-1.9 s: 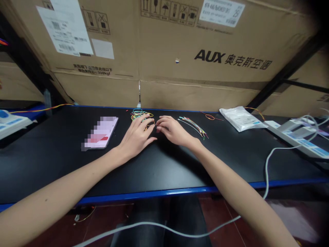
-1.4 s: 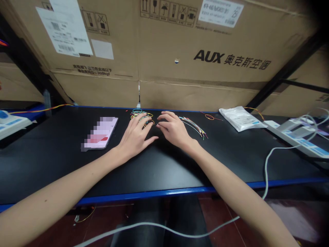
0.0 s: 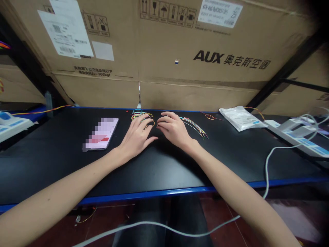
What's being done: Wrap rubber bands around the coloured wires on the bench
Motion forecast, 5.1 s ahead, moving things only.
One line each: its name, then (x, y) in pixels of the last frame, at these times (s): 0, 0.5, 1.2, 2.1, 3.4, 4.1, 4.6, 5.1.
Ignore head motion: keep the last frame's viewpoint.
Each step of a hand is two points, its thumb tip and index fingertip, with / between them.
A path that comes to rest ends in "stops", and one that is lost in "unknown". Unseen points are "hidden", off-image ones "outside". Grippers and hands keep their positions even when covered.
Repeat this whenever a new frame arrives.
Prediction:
left hand: (155, 137)/(155, 128) (155, 136)/(155, 127) (155, 137)/(156, 127) (154, 137)/(156, 129) (157, 136)/(156, 122) (156, 138)/(156, 125) (155, 137)/(156, 125) (156, 136)/(156, 122)
right hand: (157, 126)/(155, 129) (156, 126)/(155, 125) (157, 126)/(155, 126) (158, 128)/(157, 136) (157, 126)/(157, 131) (155, 130)/(156, 130) (156, 125)/(155, 134) (157, 125)/(155, 129)

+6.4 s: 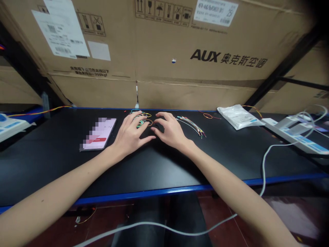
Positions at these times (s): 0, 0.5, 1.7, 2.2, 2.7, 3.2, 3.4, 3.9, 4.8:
left hand: (153, 136)/(151, 124) (153, 136)/(152, 126) (154, 140)/(153, 132) (154, 139)/(153, 130) (152, 138)/(153, 129) (154, 137)/(153, 128) stops
right hand: (153, 128)/(153, 125) (153, 127)/(152, 133) (153, 131)/(156, 134) (153, 131)/(157, 131) (154, 128)/(153, 131) (153, 129)/(153, 134) (154, 127)/(152, 137) (155, 126)/(154, 134) (155, 127)/(157, 134)

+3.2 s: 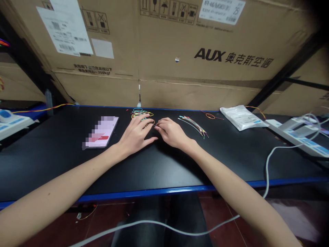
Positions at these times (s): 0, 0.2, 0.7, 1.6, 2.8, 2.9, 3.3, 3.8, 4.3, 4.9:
right hand: (155, 128)/(155, 133) (156, 126)/(155, 136) (157, 125)/(156, 133) (157, 126)/(159, 133) (156, 126)/(159, 130) (157, 127)/(158, 127) stops

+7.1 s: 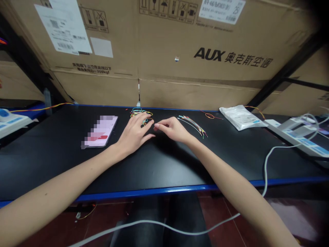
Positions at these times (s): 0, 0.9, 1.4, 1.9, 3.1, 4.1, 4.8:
black rubber band: hidden hidden hidden hidden (155, 123) (169, 117) (171, 118)
left hand: (153, 135)/(156, 124) (154, 135)/(155, 125) (154, 135)/(154, 125) (154, 134)/(154, 123) (153, 133)/(153, 122) (154, 136)/(155, 124) (154, 138)/(154, 134)

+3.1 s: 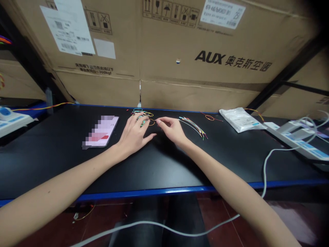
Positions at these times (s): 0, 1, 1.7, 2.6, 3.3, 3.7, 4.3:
black rubber band: (156, 123) (169, 118) (171, 120) hidden (167, 121) (162, 123) (152, 128)
left hand: (154, 133)/(154, 123) (154, 136)/(156, 125) (155, 139)/(154, 135) (156, 140)/(155, 136) (157, 139)/(156, 134) (151, 120)/(154, 122) (158, 126)/(162, 126)
right hand: (157, 121)/(154, 122) (177, 110)/(169, 111) (176, 112)/(173, 114) (176, 110)/(177, 118) (171, 115)/(164, 112) (161, 119)/(159, 113) (148, 139)/(150, 113)

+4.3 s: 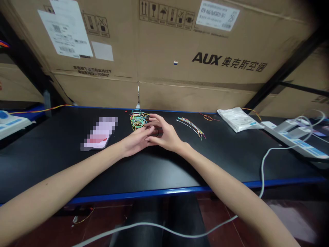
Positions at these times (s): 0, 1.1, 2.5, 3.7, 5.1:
left hand: (156, 128)/(160, 127) (145, 119)/(156, 133) (151, 133)/(150, 121) (142, 118)/(137, 115) (154, 140)/(157, 138)
right hand: (146, 140)/(148, 115) (156, 123)/(152, 126) (155, 126)/(155, 125) (153, 135)/(152, 132) (178, 121)/(176, 122)

